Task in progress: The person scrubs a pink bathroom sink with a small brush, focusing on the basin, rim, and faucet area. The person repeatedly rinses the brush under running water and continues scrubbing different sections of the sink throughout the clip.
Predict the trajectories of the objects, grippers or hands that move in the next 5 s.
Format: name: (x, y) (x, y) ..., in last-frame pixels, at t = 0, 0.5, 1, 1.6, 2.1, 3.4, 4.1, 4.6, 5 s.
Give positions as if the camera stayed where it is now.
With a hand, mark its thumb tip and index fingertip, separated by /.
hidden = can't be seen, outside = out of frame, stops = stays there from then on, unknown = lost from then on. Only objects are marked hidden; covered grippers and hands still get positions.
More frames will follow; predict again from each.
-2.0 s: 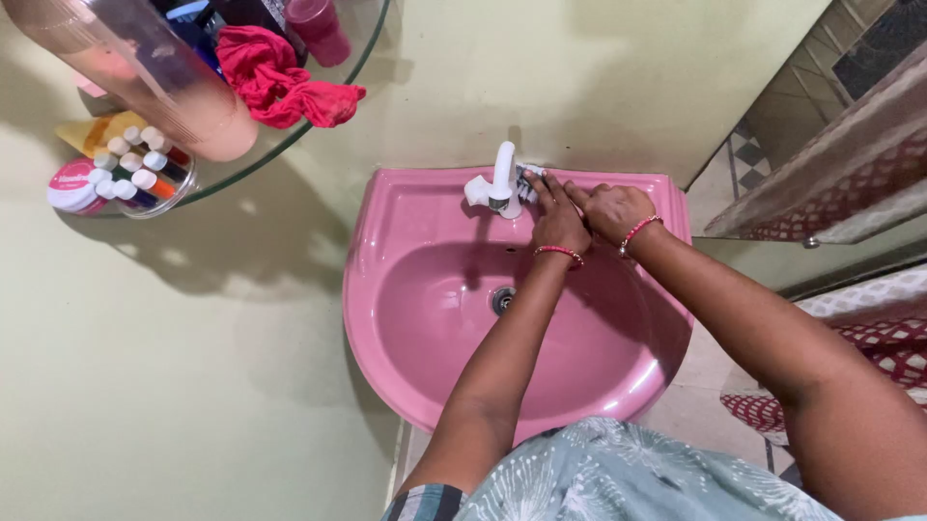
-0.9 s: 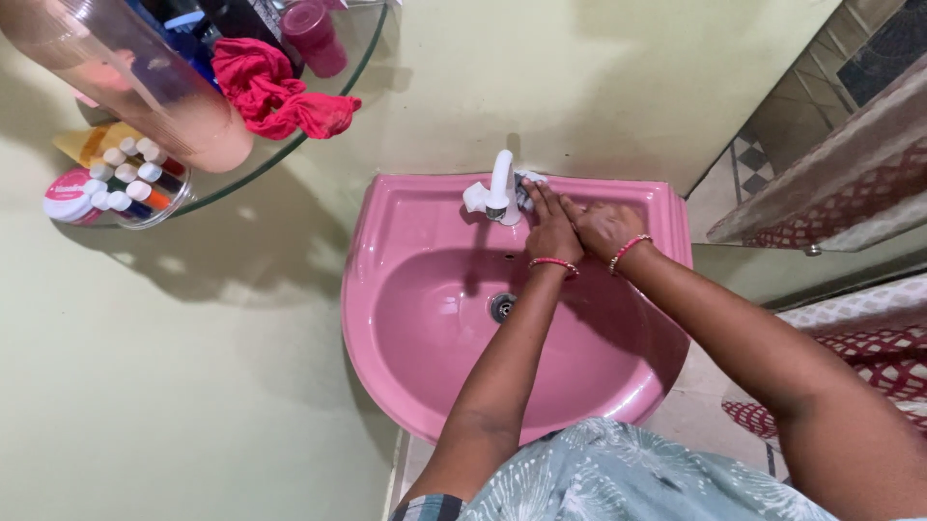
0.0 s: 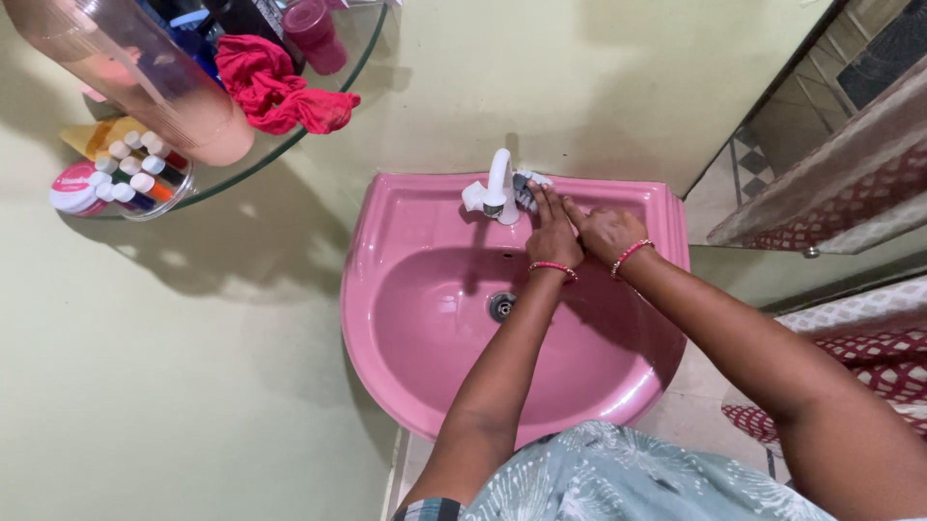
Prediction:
small scrub brush with white bristles: (532, 191) (531, 192) (523, 189) (602, 191) (614, 194) (595, 213) (609, 213) (535, 219) (541, 217)
left hand: (571, 241)/(542, 190) (565, 241)/(545, 189) (557, 217)/(535, 184) (625, 227)/(620, 189) (635, 232)/(630, 194) (597, 246)/(596, 210) (613, 248)/(609, 211) (541, 249)/(534, 212) (549, 250)/(541, 213)
right hand: (584, 229)/(568, 196) (580, 239)/(568, 205) (575, 229)/(561, 200) (642, 242)/(641, 208) (650, 264)/(651, 231) (597, 288)/(604, 253) (611, 290)/(622, 252) (552, 293)/(553, 259) (546, 283)/(551, 256)

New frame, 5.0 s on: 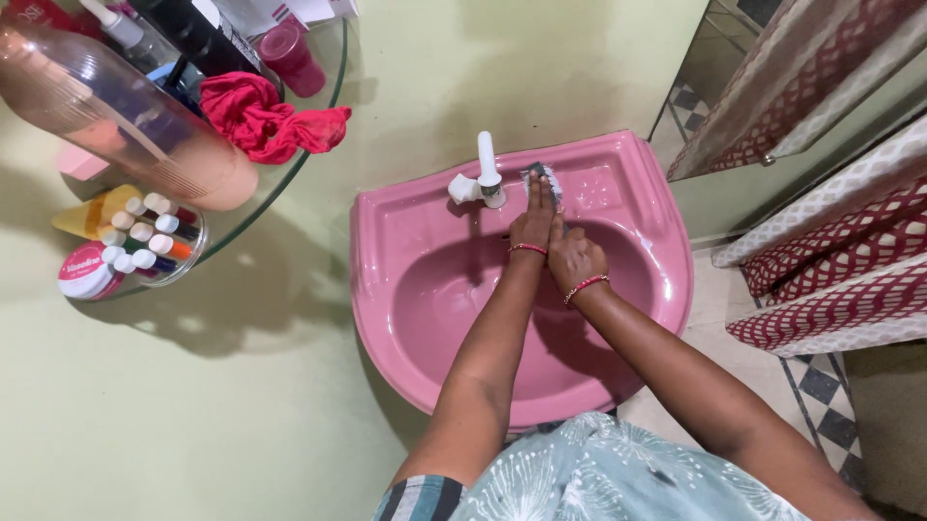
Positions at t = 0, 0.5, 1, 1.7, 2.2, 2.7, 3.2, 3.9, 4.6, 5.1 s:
small scrub brush with white bristles: (543, 181) (523, 188) (608, 164) (550, 177) (546, 178) (606, 160) (559, 173) (575, 173) (573, 174) (531, 184)
left hand: (553, 212)/(540, 177) (533, 219)/(517, 183) (616, 202)/(604, 164) (553, 212)/(543, 173) (563, 210)/(542, 176) (617, 196)/(604, 160) (566, 210)/(552, 172) (589, 205)/(573, 172) (584, 204)/(570, 171) (546, 215)/(525, 181)
right hand: (563, 244)/(563, 217) (559, 253)/(549, 218) (632, 235)/(631, 204) (572, 248)/(572, 212) (580, 245)/(574, 213) (638, 231)/(635, 196) (587, 243)/(583, 208) (607, 236)/(602, 202) (606, 240)/(600, 202) (572, 258)/(560, 212)

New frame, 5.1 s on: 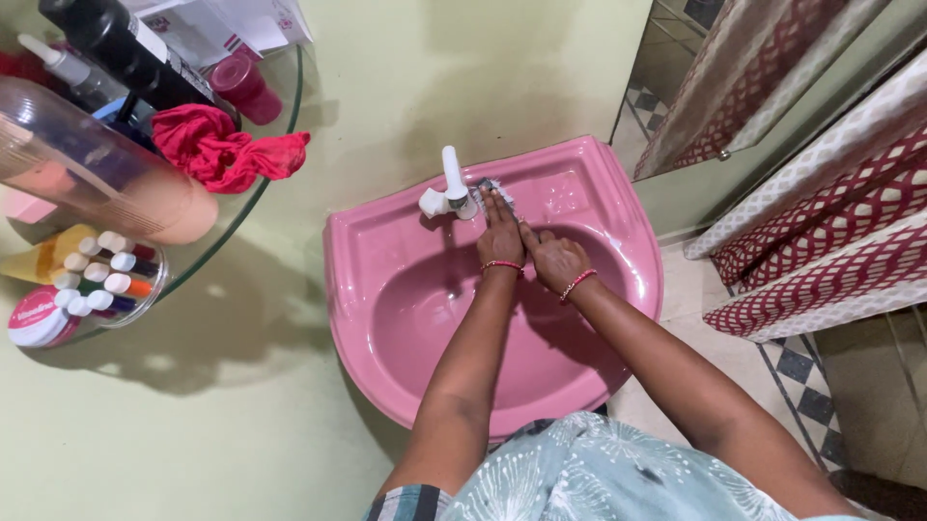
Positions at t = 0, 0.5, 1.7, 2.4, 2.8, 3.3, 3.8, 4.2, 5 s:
small scrub brush with white bristles: (494, 195) (552, 176) (496, 195) (574, 169) (534, 181) (502, 195) (575, 167) (548, 179) (519, 190)
left hand: (512, 225)/(489, 192) (568, 205)/(550, 171) (520, 221)/(495, 191) (588, 201)/(572, 166) (543, 215)/(531, 180) (520, 224)/(499, 191) (587, 202)/(574, 164) (558, 210)/(545, 176) (537, 219)/(517, 185)
right hand: (540, 266)/(524, 221) (594, 238)/(585, 204) (549, 259)/(531, 220) (609, 234)/(603, 200) (571, 251)/(562, 214) (549, 266)/(533, 224) (612, 233)/(606, 200) (587, 246)/(576, 211) (564, 259)/(550, 218)

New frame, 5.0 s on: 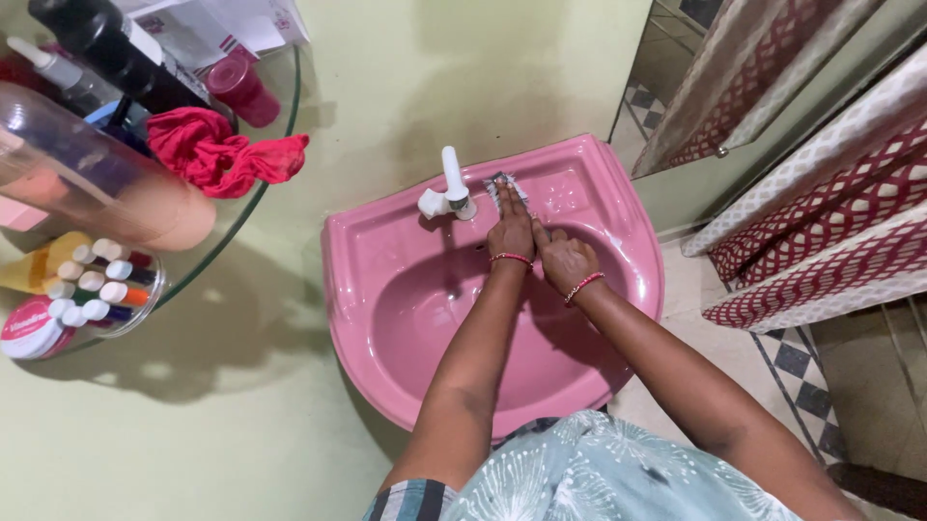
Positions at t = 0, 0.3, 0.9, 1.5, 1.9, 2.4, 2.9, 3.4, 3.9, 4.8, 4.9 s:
small scrub brush with white bristles: (507, 191) (560, 173) (575, 186) (578, 198) (575, 187) (575, 190) (572, 184) (580, 198) (574, 190) (570, 181) (575, 197)
left hand: (526, 220)/(505, 186) (570, 207)/(559, 171) (588, 212)/(573, 180) (583, 234)/(575, 195) (588, 222)/(574, 184) (587, 223)/(575, 186) (587, 215)/(569, 178) (590, 233)/(577, 193) (580, 225)/(571, 186) (577, 212)/(566, 172) (577, 230)/(570, 190)
right hand: (553, 259)/(538, 218) (595, 238)/(587, 205) (596, 242)/(599, 210) (603, 258)/(603, 225) (603, 246)/(600, 217) (605, 250)/(602, 221) (602, 242)/(598, 211) (609, 259)/(603, 229) (602, 250)/(600, 226) (601, 235)/(597, 205) (610, 254)/(606, 223)

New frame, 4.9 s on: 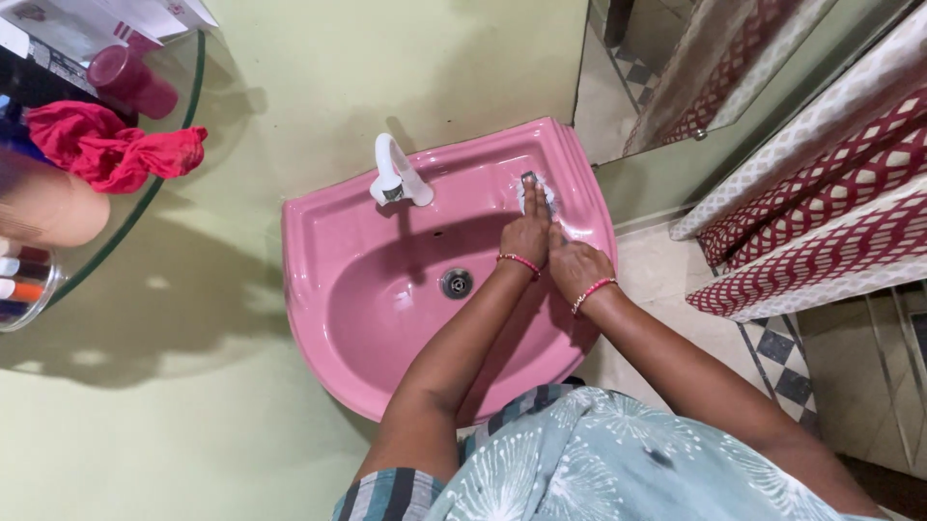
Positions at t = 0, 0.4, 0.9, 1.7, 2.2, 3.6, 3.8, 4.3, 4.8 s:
small scrub brush with white bristles: (536, 192) (530, 183) (537, 201) (528, 171) (538, 200) (527, 167) (531, 181) (540, 196) (534, 194)
left hand: (542, 226)/(534, 185) (542, 213)/(527, 176) (541, 233)/(533, 191) (543, 195)/(525, 158) (537, 232)/(537, 192) (527, 198)/(523, 157) (535, 212)/(533, 169) (534, 233)/(537, 187) (537, 228)/(531, 189)
right hand: (567, 253)/(564, 221) (557, 240)/(556, 210) (562, 263)/(559, 229) (551, 225)/(550, 193) (566, 260)/(562, 224) (554, 221)/(551, 194) (555, 249)/(560, 212) (559, 259)/(560, 226) (556, 258)/(557, 224)

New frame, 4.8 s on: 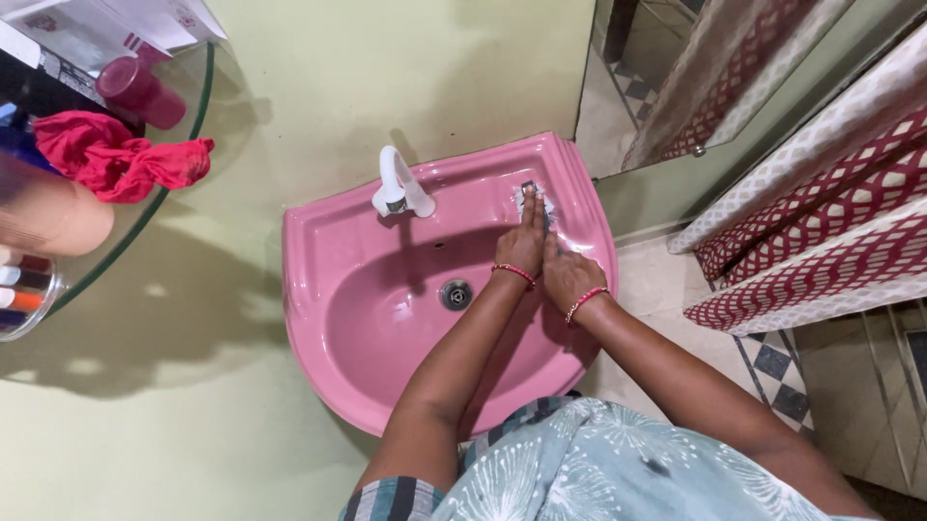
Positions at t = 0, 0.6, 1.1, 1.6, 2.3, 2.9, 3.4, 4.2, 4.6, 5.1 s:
small scrub brush with white bristles: (536, 201) (533, 188) (537, 209) (531, 189) (529, 178) (542, 203) (529, 188) (531, 208) (518, 189) (505, 186)
left hand: (539, 235)/(534, 196) (538, 220)/(531, 181) (539, 237)/(535, 200) (538, 217)/(529, 179) (538, 207)/(529, 171) (555, 236)/(544, 196) (530, 222)/(532, 180) (521, 257)/(529, 203) (524, 224)/(519, 186) (507, 219)/(508, 179)
right hand: (558, 265)/(559, 232) (560, 251)/(559, 218) (563, 267)/(561, 233) (555, 246)/(554, 212) (553, 234)/(553, 204) (568, 264)/(568, 229) (559, 242)/(555, 210) (565, 264)/(558, 229) (549, 242)/(542, 211) (532, 247)/(531, 210)

